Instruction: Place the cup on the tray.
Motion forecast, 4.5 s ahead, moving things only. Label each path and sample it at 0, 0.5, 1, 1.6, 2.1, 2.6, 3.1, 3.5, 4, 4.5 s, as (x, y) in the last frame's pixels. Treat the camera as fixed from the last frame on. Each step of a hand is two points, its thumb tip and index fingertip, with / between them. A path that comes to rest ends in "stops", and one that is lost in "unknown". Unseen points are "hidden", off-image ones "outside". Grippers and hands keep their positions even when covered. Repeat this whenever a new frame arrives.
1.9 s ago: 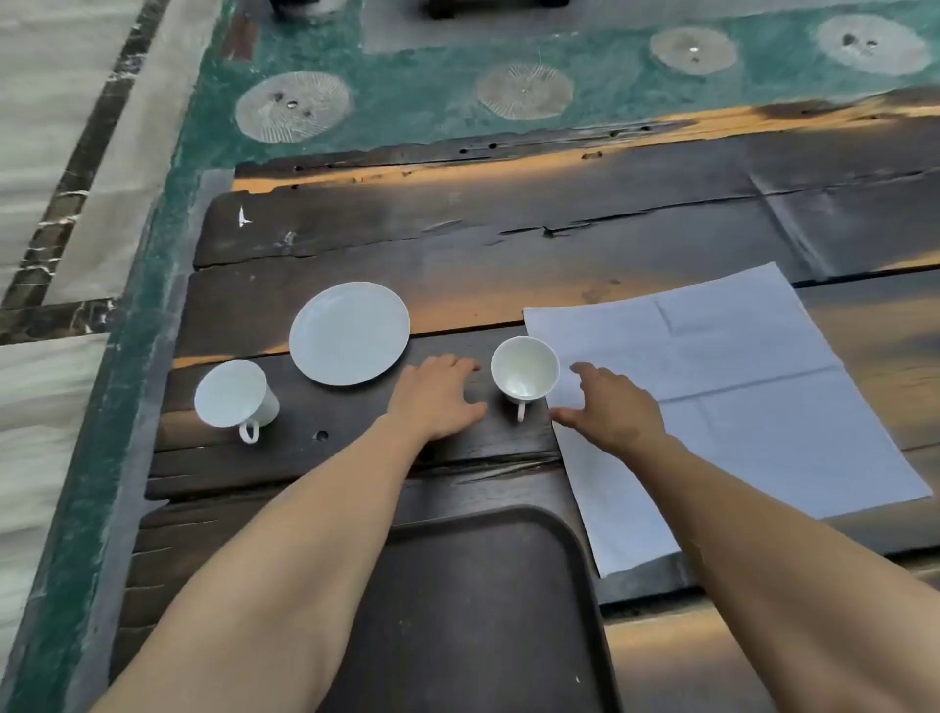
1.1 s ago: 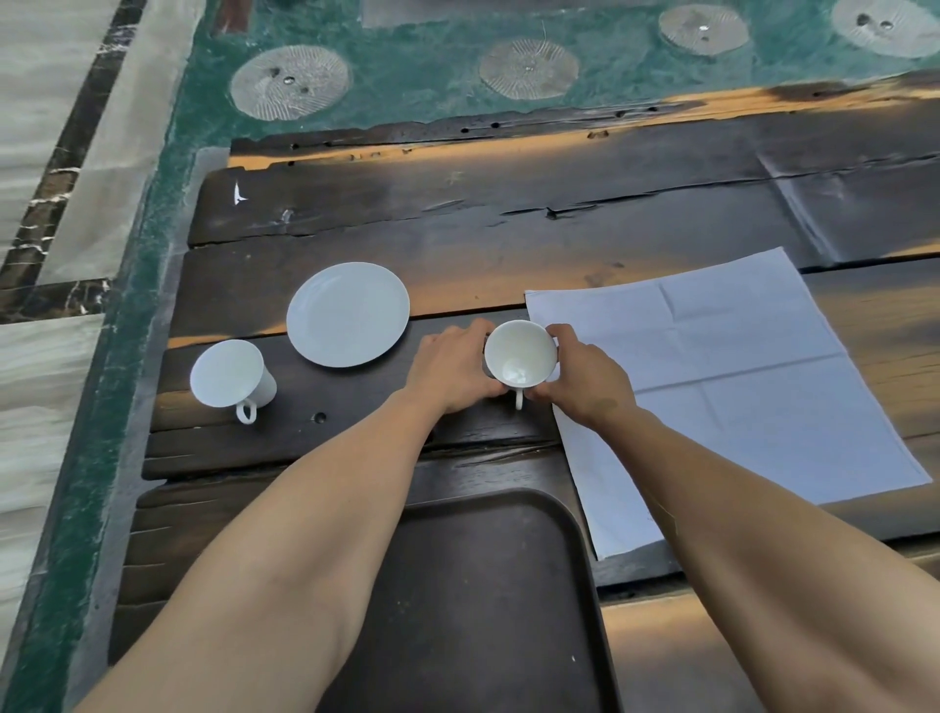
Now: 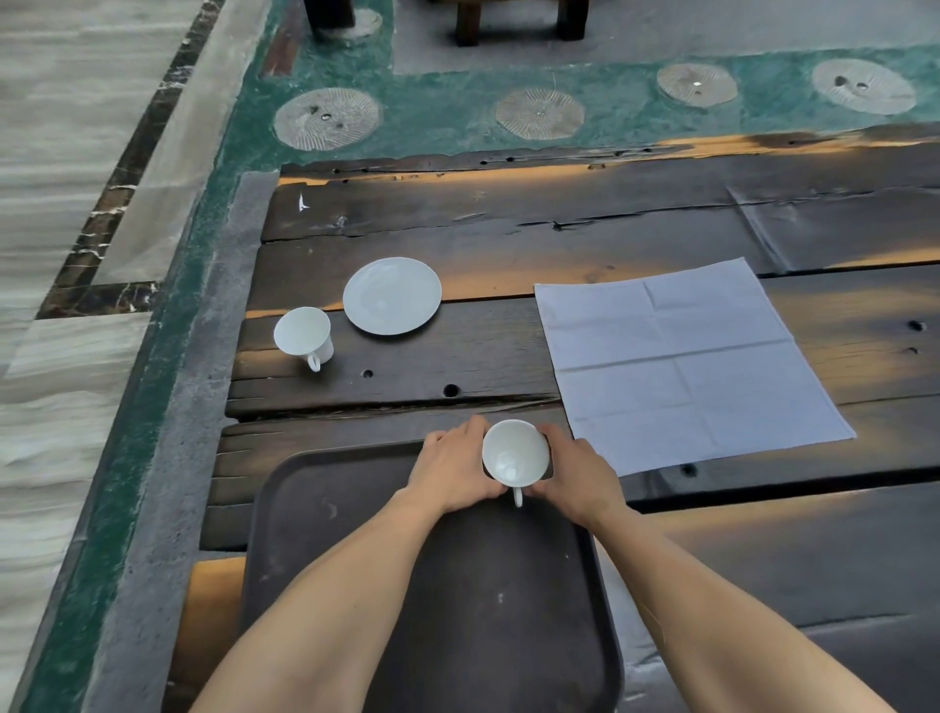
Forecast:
white cup: (515, 454) (515, 474) (505, 474) stops
left hand: (512, 483)/(487, 442) (511, 500)/(487, 460) (497, 498)/(478, 455) (476, 528)/(459, 518) (447, 673)/(433, 658) (346, 652)/(339, 629) (261, 578)/(264, 563) (260, 493)/(261, 486) (269, 404)/(267, 397) (296, 373)/(277, 330)
right hand: (522, 485)/(535, 431) (520, 500)/(535, 448) (509, 500)/(527, 452) (531, 520)/(536, 504) (523, 626)/(521, 607) (415, 628)/(428, 607) (329, 562)/(347, 547) (324, 481)/(341, 470) (335, 386)/(348, 375) (325, 360)/(332, 316)

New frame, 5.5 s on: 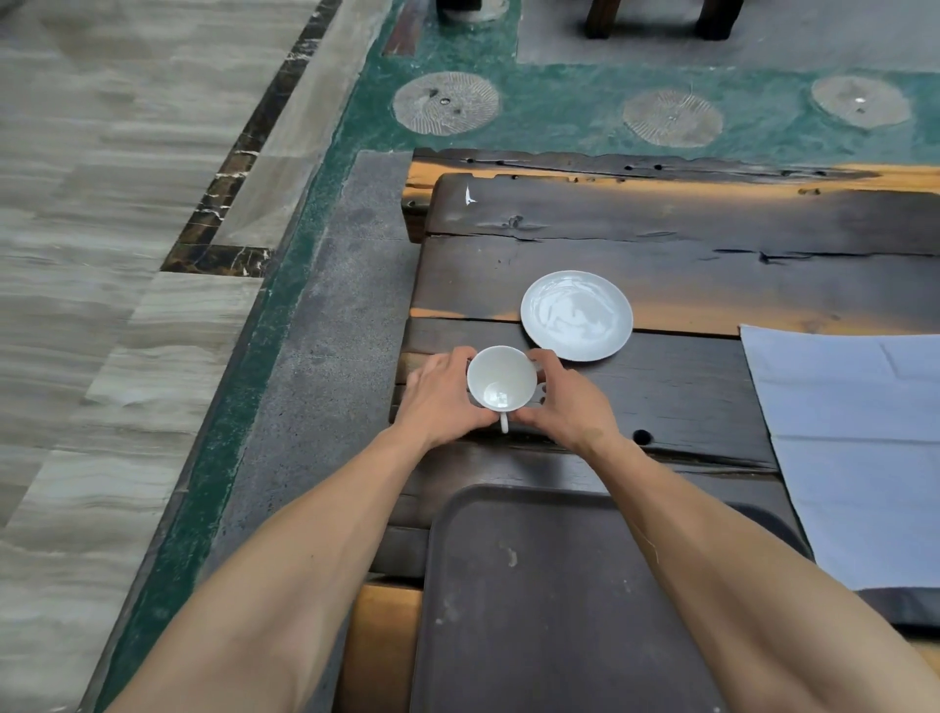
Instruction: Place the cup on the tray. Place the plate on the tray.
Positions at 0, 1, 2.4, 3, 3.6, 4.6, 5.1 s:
white cup: (502, 381) (506, 560) stops
left hand: (505, 411)/(479, 361) (498, 613)/(496, 527) (467, 592)/(467, 537) (556, 536)/(553, 511) (548, 433)/(546, 423) (524, 340)/(519, 309) (547, 363)/(526, 305)
right hand: (503, 412)/(528, 359) (495, 614)/(547, 558) (561, 605)/(575, 567) (644, 552)/(644, 537) (628, 432)/(625, 424) (633, 340)/(634, 316) (605, 367)/(622, 299)

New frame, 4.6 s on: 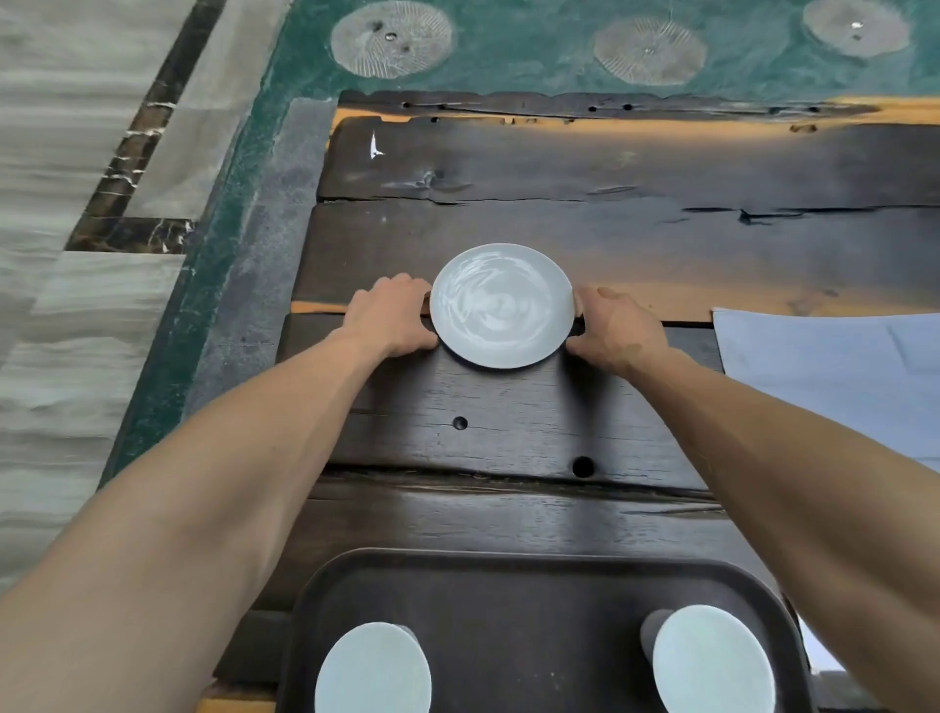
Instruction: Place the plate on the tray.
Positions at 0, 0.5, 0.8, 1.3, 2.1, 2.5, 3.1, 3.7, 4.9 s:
white plate: (502, 306) (500, 304) (501, 303) (512, 315) (536, 583) outside outside outside outside
left hand: (433, 340)/(429, 297) (462, 368)/(439, 291) (472, 372)/(443, 283) (479, 393)/(446, 285) outside/(417, 473) outside outside outside outside
right hand: (574, 335)/(576, 301) (537, 372)/(561, 279) (524, 372)/(560, 275) (537, 396)/(576, 282) outside/(657, 493) outside outside outside outside

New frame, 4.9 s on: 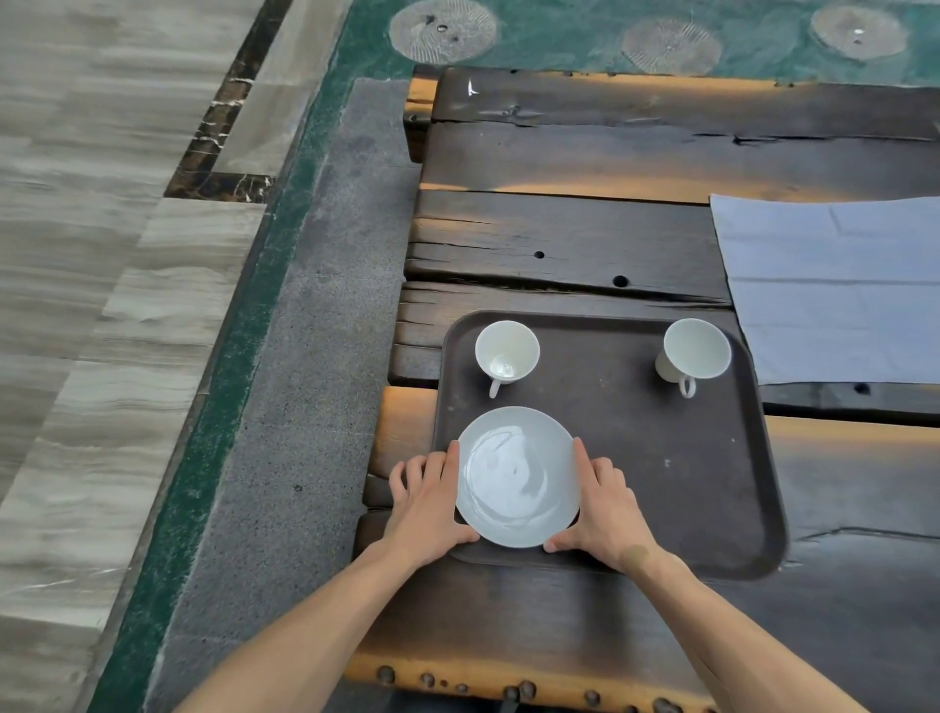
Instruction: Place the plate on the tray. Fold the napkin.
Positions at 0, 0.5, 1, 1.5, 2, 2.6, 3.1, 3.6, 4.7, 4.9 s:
left hand: (482, 528)/(455, 437) (484, 527)/(458, 437) (487, 509)/(468, 441) (622, 520)/(606, 487) (846, 582)/(821, 553) (908, 527)/(879, 505) (864, 451)/(848, 436) (861, 421)/(844, 405) (766, 376)/(761, 372) (763, 378)/(763, 372)
right hand: (546, 549)/(571, 441) (551, 549)/(577, 441) (573, 511)/(591, 461) (691, 525)/(691, 505) outside/(934, 575) outside outside outside outside outside

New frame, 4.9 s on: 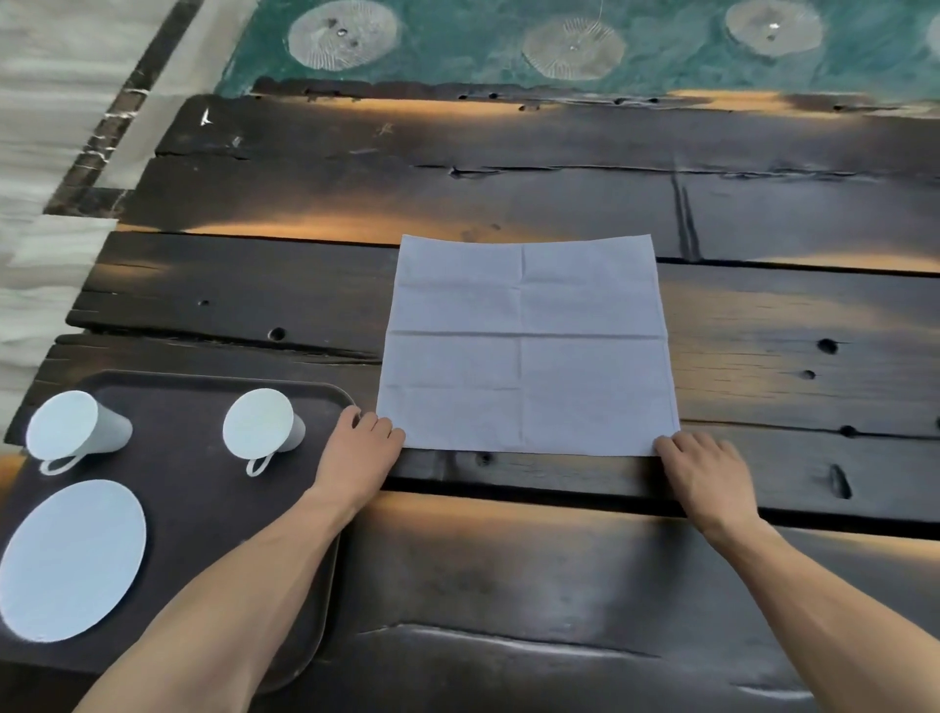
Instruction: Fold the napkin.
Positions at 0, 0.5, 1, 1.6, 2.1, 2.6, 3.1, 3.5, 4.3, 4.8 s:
white cloth napkin: (524, 343) (541, 377) (547, 403) (546, 365) (542, 365) (544, 366) (545, 360) (545, 360) (543, 365) (556, 354)
left hand: (376, 446)/(389, 437) (373, 478)/(380, 470) (366, 460)/(375, 456) (382, 309)/(390, 312) (410, 287)/(414, 297) (419, 285)/(413, 300) (491, 340)/(486, 323) (501, 383)/(494, 347) (428, 349)/(394, 332) (445, 300)/(447, 293)
right hand: (681, 471)/(667, 454) (704, 502)/(707, 503) (737, 486)/(737, 484) (729, 343)/(721, 341) (688, 315)/(684, 320) (683, 319)/(685, 323) (596, 355)/(602, 332) (573, 395)/(590, 360) (636, 414)/(654, 380) (658, 432)/(672, 398)

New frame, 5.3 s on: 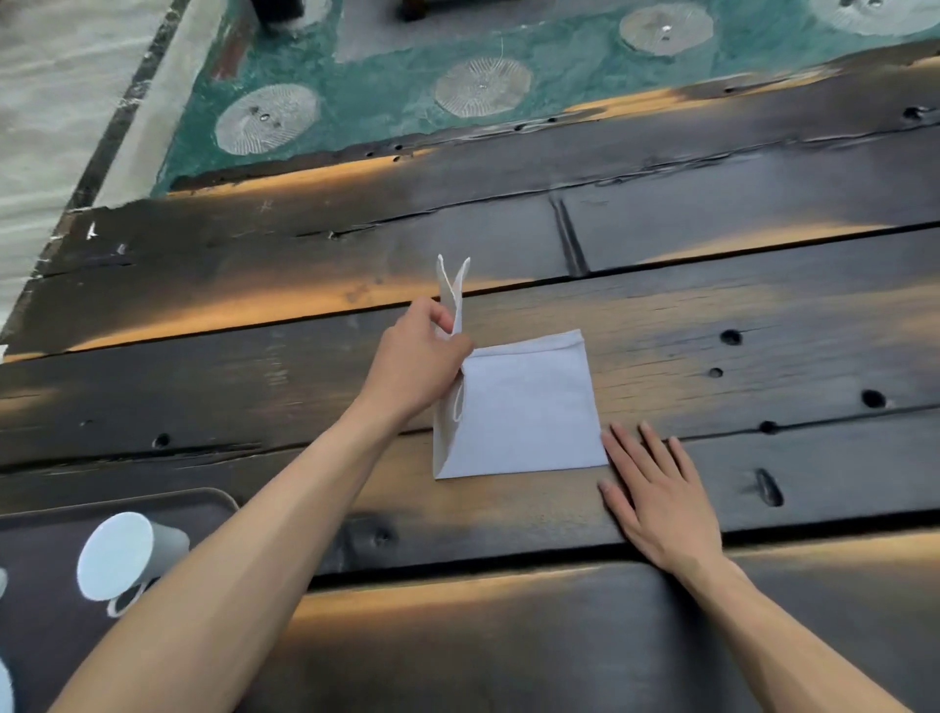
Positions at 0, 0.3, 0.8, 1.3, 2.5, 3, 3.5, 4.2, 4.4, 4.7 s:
white cloth napkin: (507, 404) (514, 399) (507, 405) (516, 411) (516, 411) (523, 416) (517, 416) (513, 439) stops
left hand: (464, 342)/(457, 338) (566, 367)/(553, 376) (593, 391)/(576, 402) (460, 422)/(466, 410) (460, 399)/(444, 366) (458, 378)/(452, 350) (444, 372)/(440, 370) (442, 464)/(443, 453) (444, 476)/(444, 465) (458, 491)/(450, 470)
right hand: (606, 480)/(608, 437) (608, 480)/(610, 435) (607, 483)/(610, 433) (626, 466)/(621, 423) (552, 394)/(574, 351) (558, 356)/(548, 331) (566, 357)/(559, 346) (586, 453)/(556, 426) (586, 467)/(558, 436) (568, 480)/(556, 445)

